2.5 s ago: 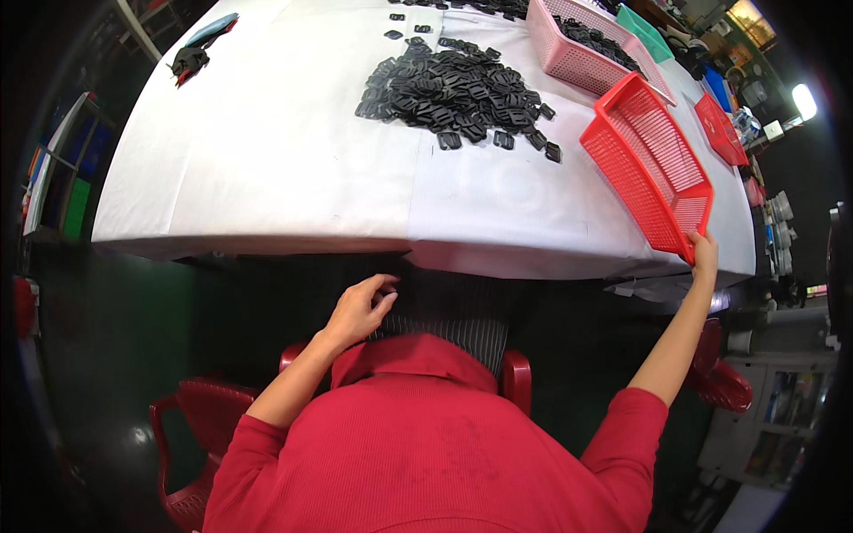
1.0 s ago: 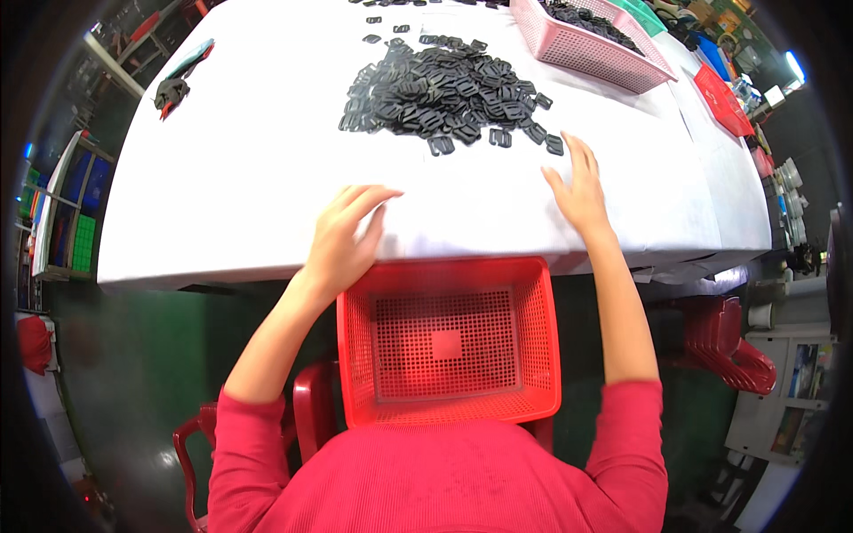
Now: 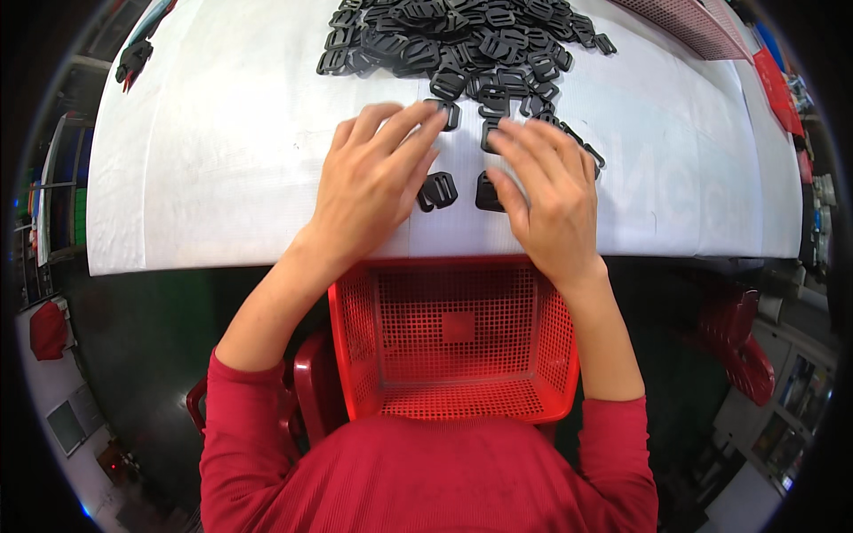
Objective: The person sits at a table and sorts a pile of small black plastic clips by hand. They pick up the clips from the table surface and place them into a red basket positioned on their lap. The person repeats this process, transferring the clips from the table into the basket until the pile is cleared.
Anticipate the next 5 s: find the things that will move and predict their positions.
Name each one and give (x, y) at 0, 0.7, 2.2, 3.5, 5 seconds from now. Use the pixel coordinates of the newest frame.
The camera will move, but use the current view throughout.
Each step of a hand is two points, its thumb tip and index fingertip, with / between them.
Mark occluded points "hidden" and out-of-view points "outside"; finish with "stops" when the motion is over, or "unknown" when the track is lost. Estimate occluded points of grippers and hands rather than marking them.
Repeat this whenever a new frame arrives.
left hand: (427, 155)/(444, 121) (410, 150)/(436, 117) (486, 308)/(512, 287) (516, 123)/(528, 106) (537, 94)/(533, 82)
right hand: (495, 175)/(500, 142) (494, 134)/(495, 111) (568, 178)/(583, 147) (536, 186)/(538, 162) (597, 134)/(593, 103)

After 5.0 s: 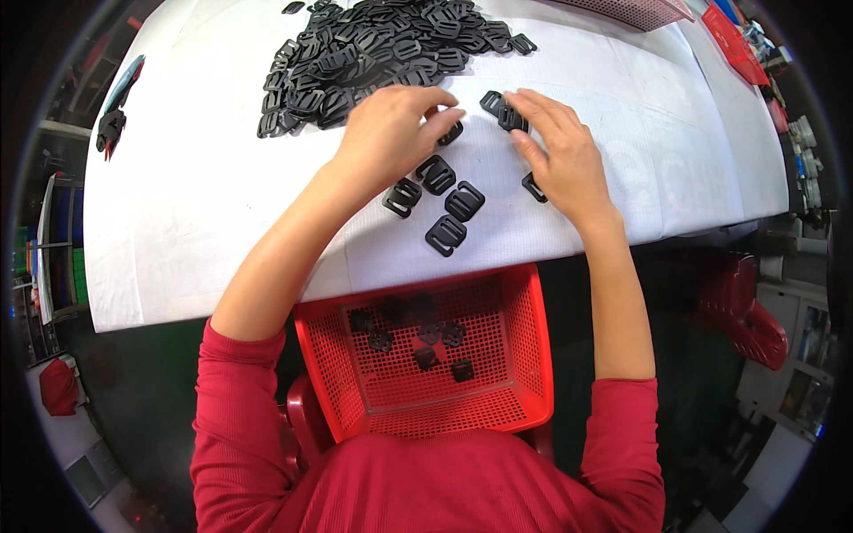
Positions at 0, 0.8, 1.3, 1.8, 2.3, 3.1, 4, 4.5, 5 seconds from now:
black plastic clip: hidden hidden hidden (440, 179) (448, 212) (461, 224) stops
left hand: (451, 114)/(449, 103) (298, 103)/(308, 90) (386, 123)/(377, 85) (365, 214)/(369, 184) (377, 236)/(378, 209) (408, 227)/(408, 202) (410, 167)/(417, 151) (450, 132)/(456, 112) (466, 198)/(467, 169)
right hand: (523, 136)/(512, 107) (401, 302)/(380, 269) (433, 195)/(430, 140) (466, 189)/(470, 145) (451, 199)/(447, 187) (383, 146)/(369, 123) (470, 145)/(466, 125) (507, 126)/(512, 102) (508, 166)/(503, 145)

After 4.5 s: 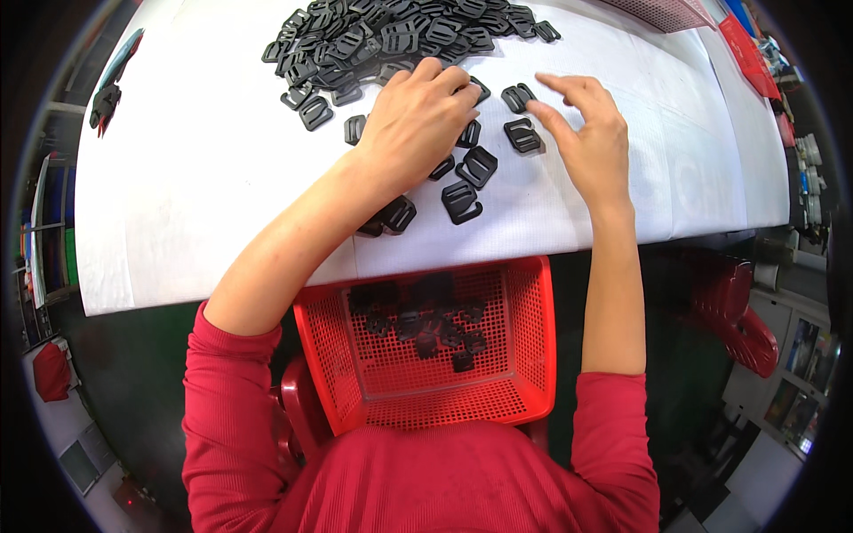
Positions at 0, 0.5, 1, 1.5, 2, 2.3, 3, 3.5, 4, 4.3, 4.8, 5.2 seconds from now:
black plastic clip: (461, 203) (461, 203) (461, 203) (461, 203) (461, 203) (461, 203) (461, 203) (461, 203) (498, 243) hidden hidden hidden
left hand: (468, 114)/(475, 93) (482, 183)/(485, 153) (437, 96)/(436, 69) (492, 120)/(487, 101) (447, 97)/(452, 76) (450, 86)/(449, 68) (357, 87)/(367, 74) (375, 164)/(376, 113) (447, 178)/(429, 111) (424, 292)/(428, 239) (379, 126)/(380, 81) (392, 153)/(405, 112)
right hand: (528, 112)/(535, 88) (527, 153)/(524, 131) (498, 107)/(496, 82) (536, 135)/(534, 114) (491, 119)/(486, 95) (487, 129)/(485, 104) (551, 89)/(555, 73) (526, 96)/(533, 73) (439, 140)/(436, 103) (432, 263)/(427, 221) (451, 62)/(469, 19) (440, 135)/(429, 100)

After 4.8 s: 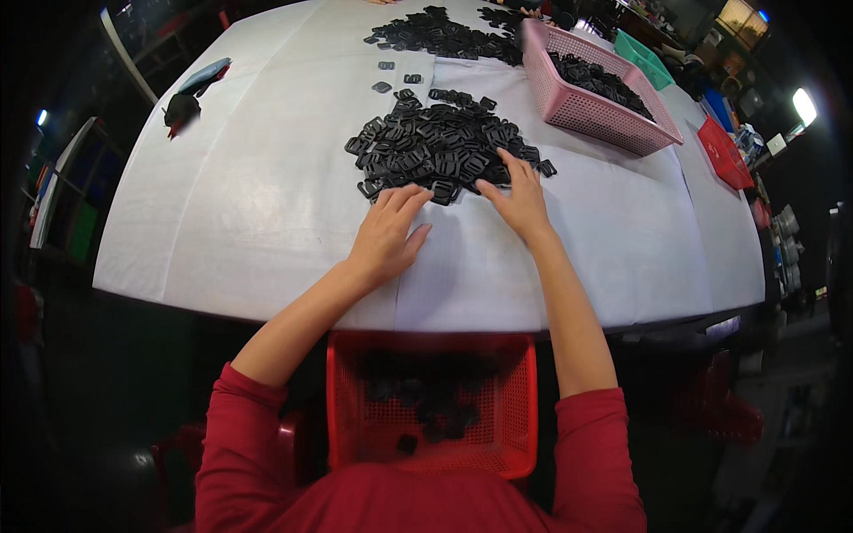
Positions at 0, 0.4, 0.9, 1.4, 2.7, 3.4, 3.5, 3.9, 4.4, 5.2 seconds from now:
black plastic clip: hidden hidden (450, 296) (424, 299) stops
left hand: (423, 227)/(430, 194) (428, 249)/(444, 221) (431, 314)/(450, 299) (409, 259)/(414, 243) (430, 249)/(433, 232) (498, 207)/(501, 195) (489, 207)/(491, 198) (500, 210)/(503, 201) (417, 230)/(426, 212) (455, 244)/(467, 222)
right hand: (477, 189)/(494, 156) (464, 241)/(460, 215) (454, 269)/(450, 249) (437, 290)/(438, 264) (488, 248)/(487, 227) (530, 210)/(522, 195) (524, 210)/(521, 195) (528, 232)/(527, 223) (524, 227)/(525, 218) (515, 229)/(512, 213)

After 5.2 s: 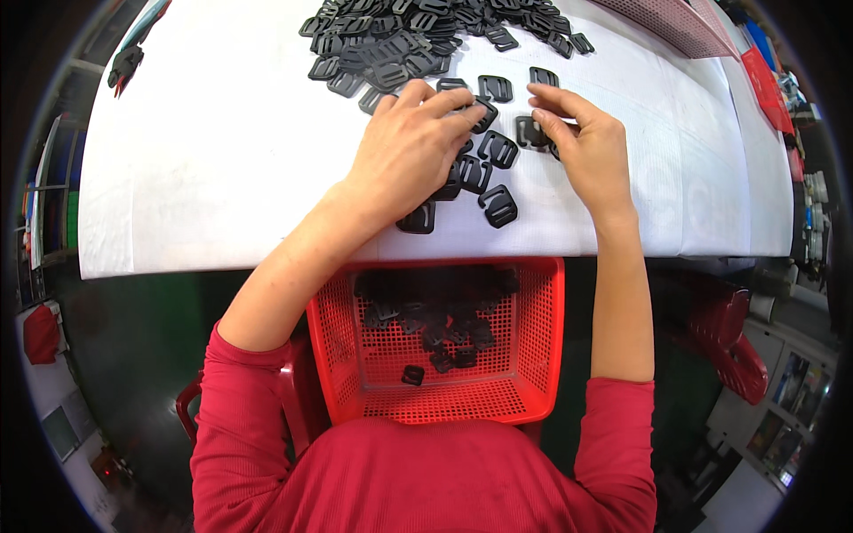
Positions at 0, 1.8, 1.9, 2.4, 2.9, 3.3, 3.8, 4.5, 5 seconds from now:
black plastic clip: hidden hidden hidden hidden hidden (456, 184) (455, 229) (451, 235) (451, 235)
bunch of black plastic clips: (480, 160) (448, 174) (446, 181) hidden hidden hidden hidden hidden hidden
left hand: (457, 133)/(475, 104) (422, 154)/(441, 108) (422, 161)/(440, 114) (346, 137)/(355, 95) (443, 79)/(441, 44) (389, 134)/(409, 107) (439, 240)/(454, 203) (416, 169)/(422, 146) (399, 152)/(396, 133)
right hand: (542, 115)/(538, 93) (457, 152)/(456, 109) (457, 158)/(457, 116) (463, 276)/(454, 238) (445, 151)/(469, 80) (552, 146)/(554, 120) (498, 205)/(495, 184) (482, 152)/(481, 130) (484, 152)/(481, 125)

